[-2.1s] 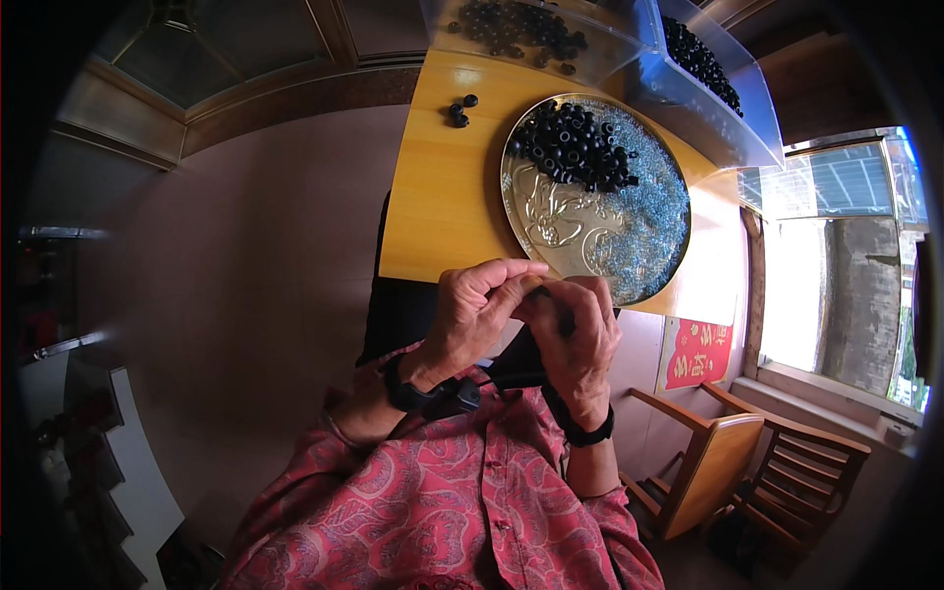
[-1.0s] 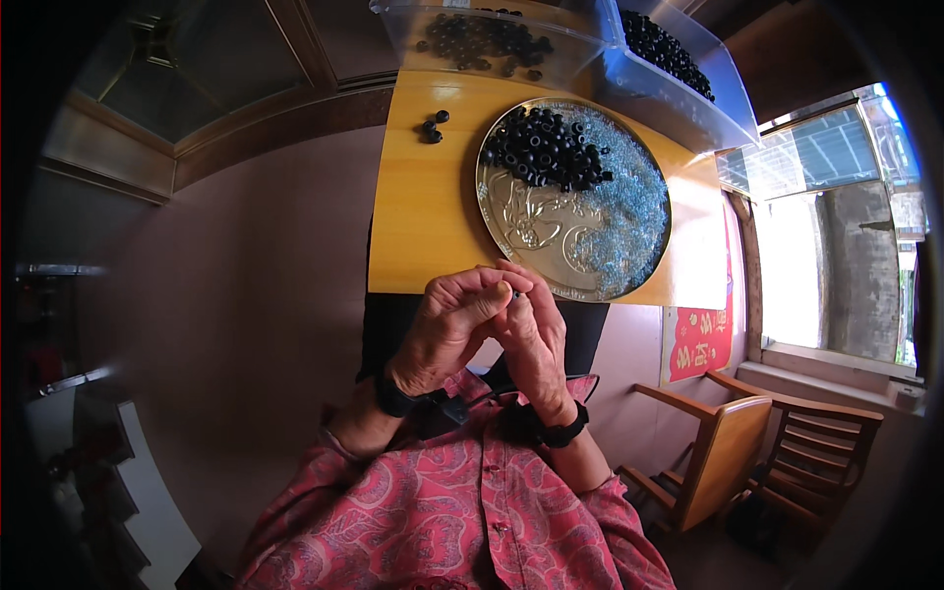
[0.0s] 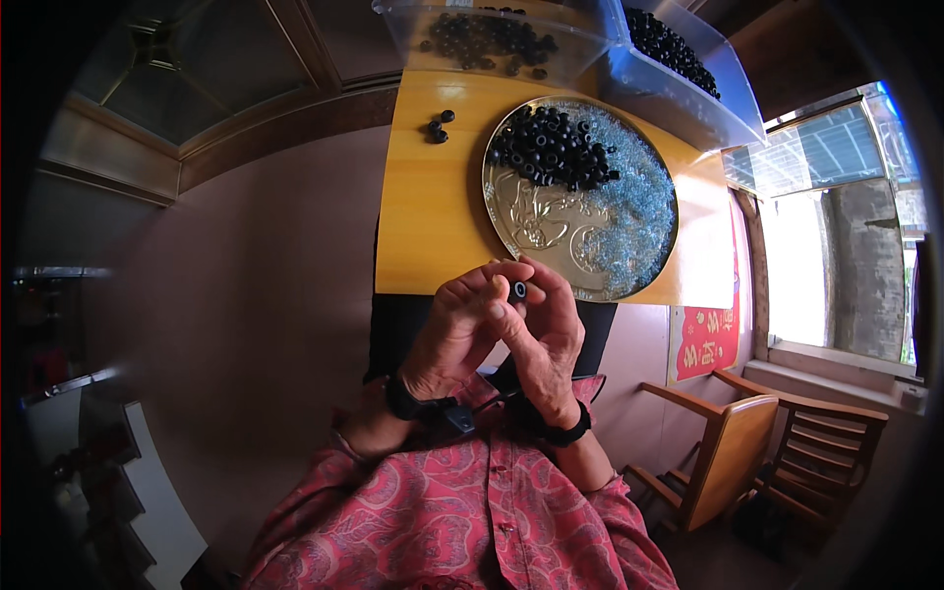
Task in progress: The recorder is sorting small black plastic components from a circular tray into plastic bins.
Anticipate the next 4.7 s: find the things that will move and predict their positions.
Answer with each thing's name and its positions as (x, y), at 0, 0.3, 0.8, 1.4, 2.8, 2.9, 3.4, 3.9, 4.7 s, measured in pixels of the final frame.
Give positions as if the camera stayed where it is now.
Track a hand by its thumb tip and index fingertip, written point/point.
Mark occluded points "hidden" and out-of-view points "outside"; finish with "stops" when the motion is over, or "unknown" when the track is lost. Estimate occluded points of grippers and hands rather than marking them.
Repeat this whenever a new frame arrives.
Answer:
black plastic ring cap: (518, 291) (524, 294) (520, 290) (519, 292) (521, 305) (520, 304) (520, 312) (526, 306) (525, 304)
left hand: (498, 283)/(526, 268) (505, 289)/(527, 268) (501, 289)/(530, 275) (501, 282)/(505, 278) (509, 291)/(508, 296) (508, 290)/(507, 297) (517, 299)/(505, 301) (501, 289)/(511, 298) (513, 302)/(519, 285)
right hand: (491, 308)/(522, 263) (502, 309)/(534, 259) (503, 313)/(531, 259) (521, 305)/(527, 271) (514, 323)/(528, 292) (515, 323)/(529, 293) (513, 324)/(530, 298) (520, 325)/(533, 292) (533, 320)/(533, 299)

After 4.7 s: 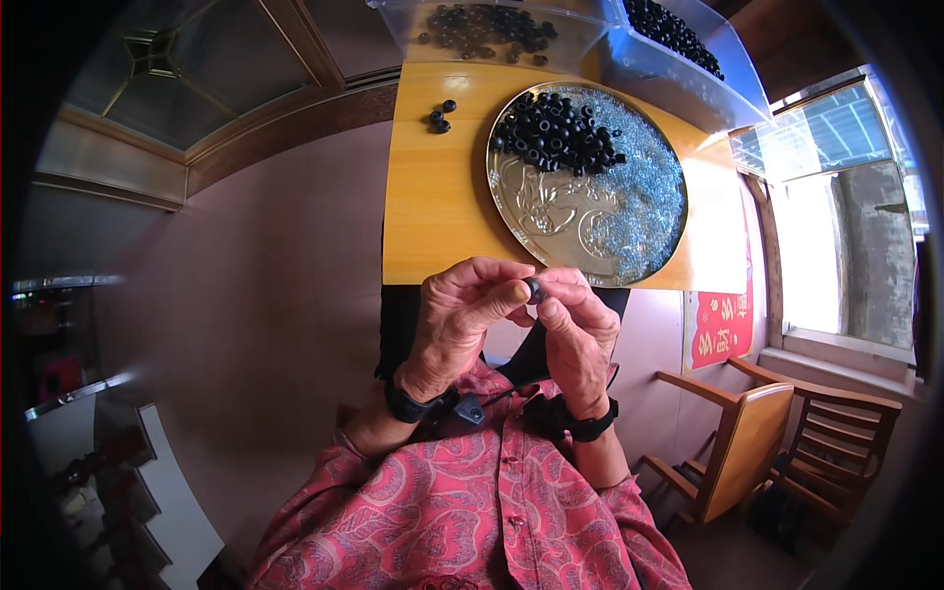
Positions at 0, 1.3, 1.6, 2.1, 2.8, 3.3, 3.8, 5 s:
black plastic ring cap: (531, 291) (526, 311) (534, 302) (529, 306) (534, 297) (537, 289) (528, 162) hidden
left hand: (519, 288)/(524, 271) (523, 291)/(512, 269) (517, 346)/(537, 263) (521, 332)/(539, 285) (517, 310)/(525, 265) (530, 302)/(535, 259) (521, 151)/(527, 149) outside
right hand: (540, 307)/(539, 285) (510, 330)/(524, 283) (513, 324)/(532, 280) (511, 324)/(528, 294) (514, 313)/(535, 274) (519, 307)/(537, 267) stops

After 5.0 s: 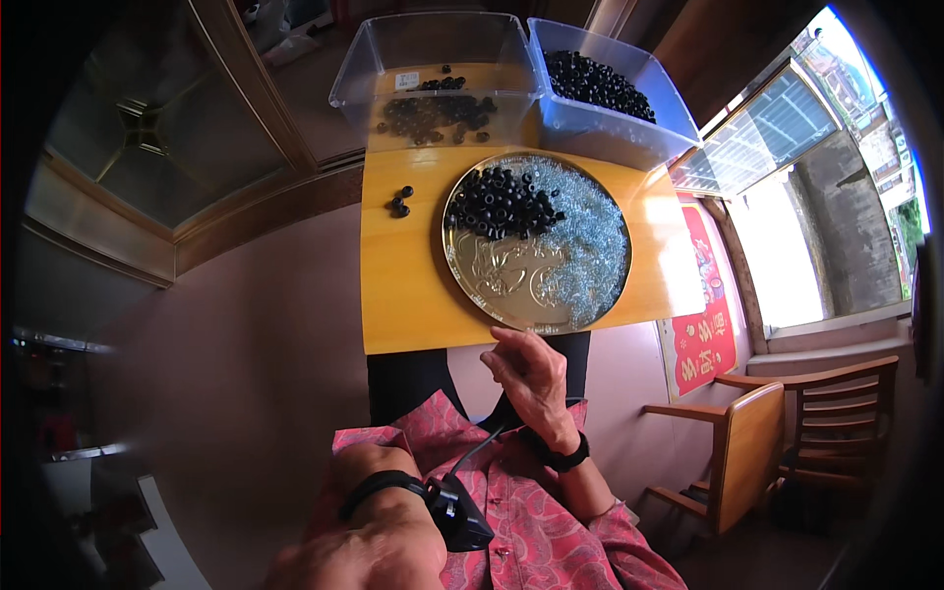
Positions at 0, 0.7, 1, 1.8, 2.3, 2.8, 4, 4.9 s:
right hand: (486, 361)/(495, 334) (499, 364)/(506, 331) (496, 369)/(510, 342) (625, 295)/(620, 277) (625, 315)/(616, 299) (700, 370)/(698, 358) (617, 570)/(597, 578) (614, 553)/(598, 558)

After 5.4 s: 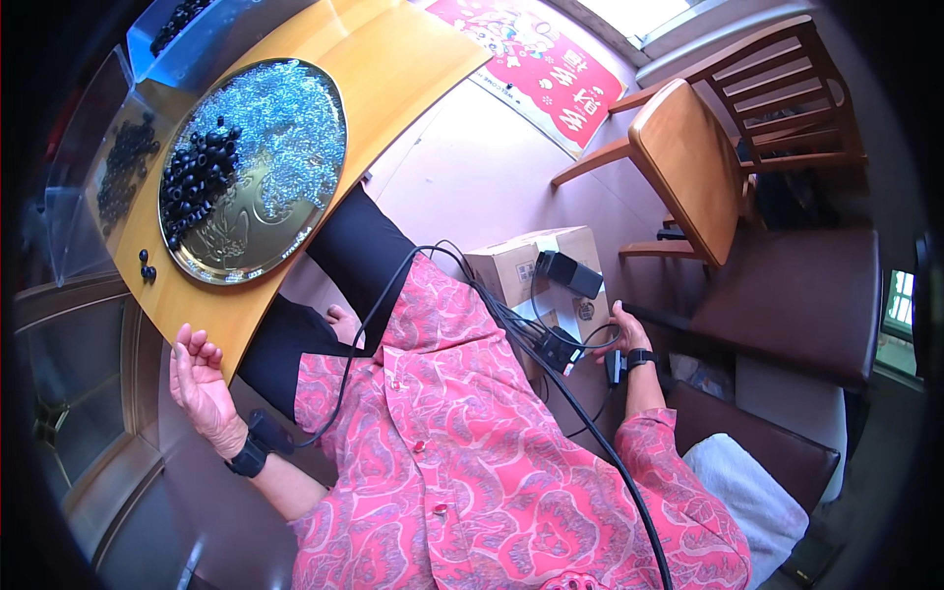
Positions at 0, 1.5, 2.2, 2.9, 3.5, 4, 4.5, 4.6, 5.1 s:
left hand: (175, 348)/(185, 326) (239, 569)/(217, 501) unknown
right hand: (617, 298)/(609, 314) outside (614, 142)/(594, 139) unknown

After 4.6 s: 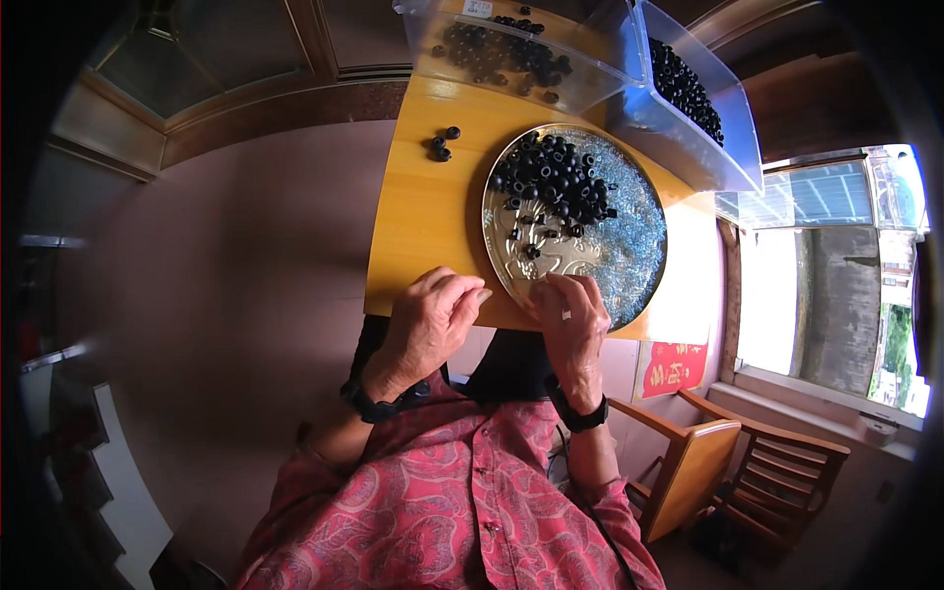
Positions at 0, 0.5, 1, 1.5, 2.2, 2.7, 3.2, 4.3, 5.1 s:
black plastic ring cap: hidden hidden hidden (508, 237) (494, 309) (497, 317) (498, 318) (521, 313) (509, 321)
left hand: (480, 290)/(479, 282) (510, 220)/(517, 203) (517, 218)/(515, 207) (517, 245)/(513, 228) (484, 305)/(501, 293) (486, 310)/(503, 301) (485, 309)/(503, 304) (506, 306)/(524, 295) (499, 313)/(516, 306)
right hand: (553, 290)/(552, 279) (553, 304)/(555, 295) (559, 313)/(561, 303) (572, 303)/(572, 290) (582, 296)/(584, 286) (566, 294)/(572, 285) (555, 299)/(558, 286) (543, 320)/(543, 308) (524, 327)/(526, 317)

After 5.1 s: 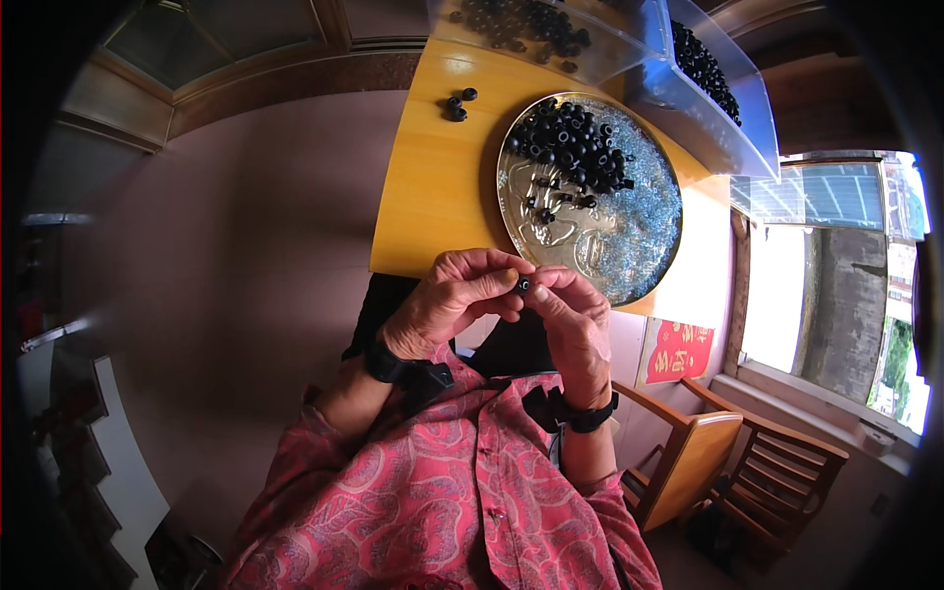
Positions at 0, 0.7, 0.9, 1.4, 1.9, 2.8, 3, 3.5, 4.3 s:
black plastic ring cap: (522, 285) (509, 273) (503, 266) (495, 258) (510, 264) (535, 273) stops
small black plastic insert: hidden hidden hidden hidden (542, 248) (563, 279) (562, 282) (548, 283) (546, 282)
left hand: (512, 275)/(529, 269) (500, 264)/(516, 257) (490, 257)/(509, 250) (477, 248)/(501, 239) (495, 255)/(515, 245) (520, 270)/(541, 258) stops
right hand: (537, 291)/(539, 281) (540, 258)/(543, 250) (547, 229)/(544, 208) (538, 213)/(540, 200) (548, 254)/(542, 234) (566, 288)/(567, 269) (564, 293)/(568, 272) (547, 294)/(557, 272) unknown

